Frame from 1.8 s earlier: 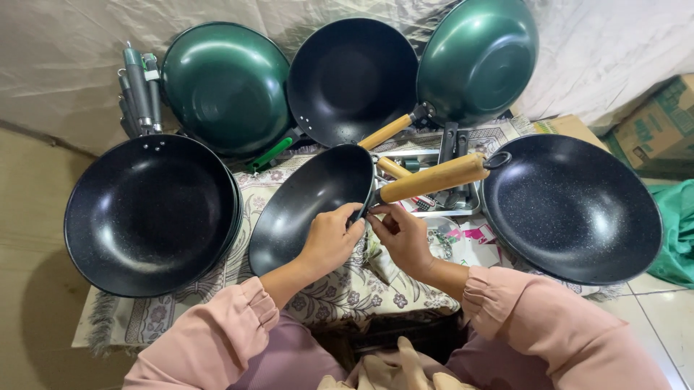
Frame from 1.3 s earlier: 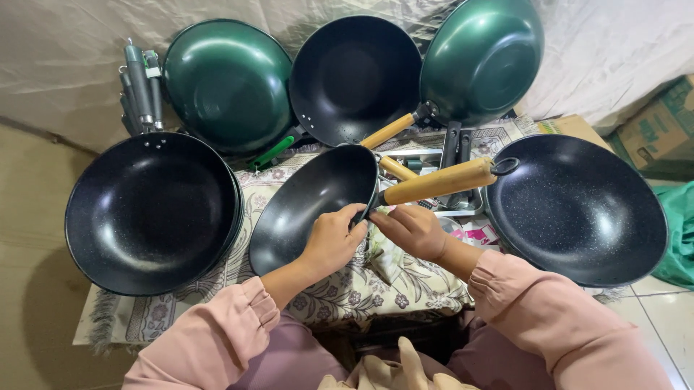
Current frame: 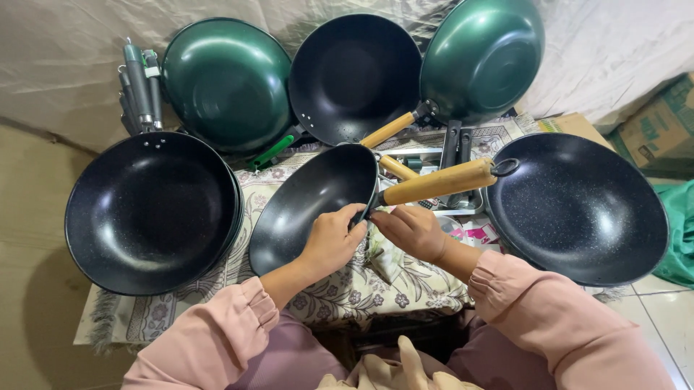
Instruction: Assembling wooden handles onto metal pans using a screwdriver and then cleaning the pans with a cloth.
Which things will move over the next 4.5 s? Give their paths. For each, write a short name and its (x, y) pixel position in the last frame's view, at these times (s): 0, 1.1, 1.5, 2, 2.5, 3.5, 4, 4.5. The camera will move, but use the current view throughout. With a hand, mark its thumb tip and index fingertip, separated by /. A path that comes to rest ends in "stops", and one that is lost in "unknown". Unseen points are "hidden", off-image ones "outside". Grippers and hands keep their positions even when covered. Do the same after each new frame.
black wok with wooden handle: (313, 210) (322, 211) (330, 217) (329, 227) (329, 239) (333, 246) stops
red and white patterned screwdriver: (424, 203) (424, 203) (424, 203) (424, 203) (424, 203) (424, 203) (424, 203) (406, 180)
left hand: (364, 223)/(368, 208) (384, 236)/(385, 218) (401, 249)/(396, 229) (340, 182)/(339, 156) (327, 188)/(321, 158) (278, 186)/(276, 190) (273, 187)/(274, 182) (329, 182)/(329, 174)
right hand: (378, 216)/(373, 211) (379, 211)/(390, 211) (398, 213)/(409, 208) (396, 201)/(397, 190) (386, 196)/(387, 188) (393, 208)/(394, 197) (390, 210)/(392, 200) (395, 195)/(401, 189)

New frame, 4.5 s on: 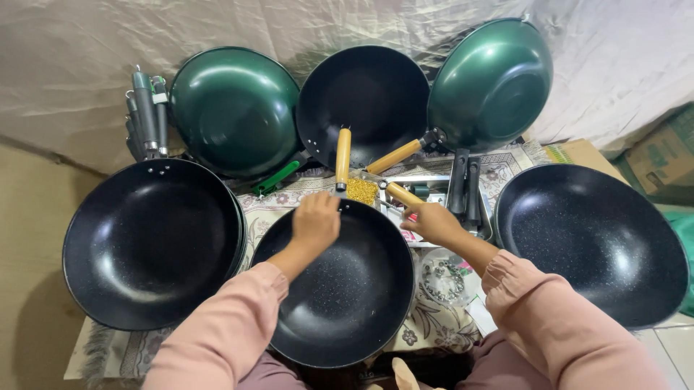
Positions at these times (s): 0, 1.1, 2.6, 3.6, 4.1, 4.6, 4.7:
red and white patterned screwdriver: (413, 217) (426, 208) (331, 243) (327, 240) stops
left hand: (334, 213)/(334, 205) (412, 214)/(420, 203) (322, 211)/(324, 201) (323, 212)/(324, 202) (323, 214)/(325, 202) (327, 218)/(324, 201) (328, 218)/(324, 202)
right hand: (401, 227)/(407, 220) (426, 224)/(436, 208) (343, 257)/(340, 244) (347, 259)/(333, 251) (345, 265)/(332, 249) (342, 270)/(323, 261) (342, 273)/(322, 262)

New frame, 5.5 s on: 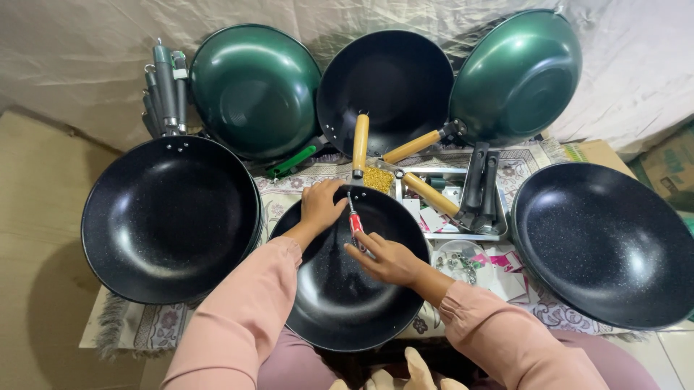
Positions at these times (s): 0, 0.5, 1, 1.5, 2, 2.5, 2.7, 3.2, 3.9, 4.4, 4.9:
right hand: (361, 255)/(345, 246) (355, 253)/(352, 236) (359, 260)/(344, 248) (359, 254)/(343, 245) (356, 254)/(350, 242) (361, 251)/(355, 237) (361, 249)/(356, 237) (362, 247)/(357, 235) (364, 254)/(342, 243) (364, 248)/(352, 240) (366, 254)/(343, 245)

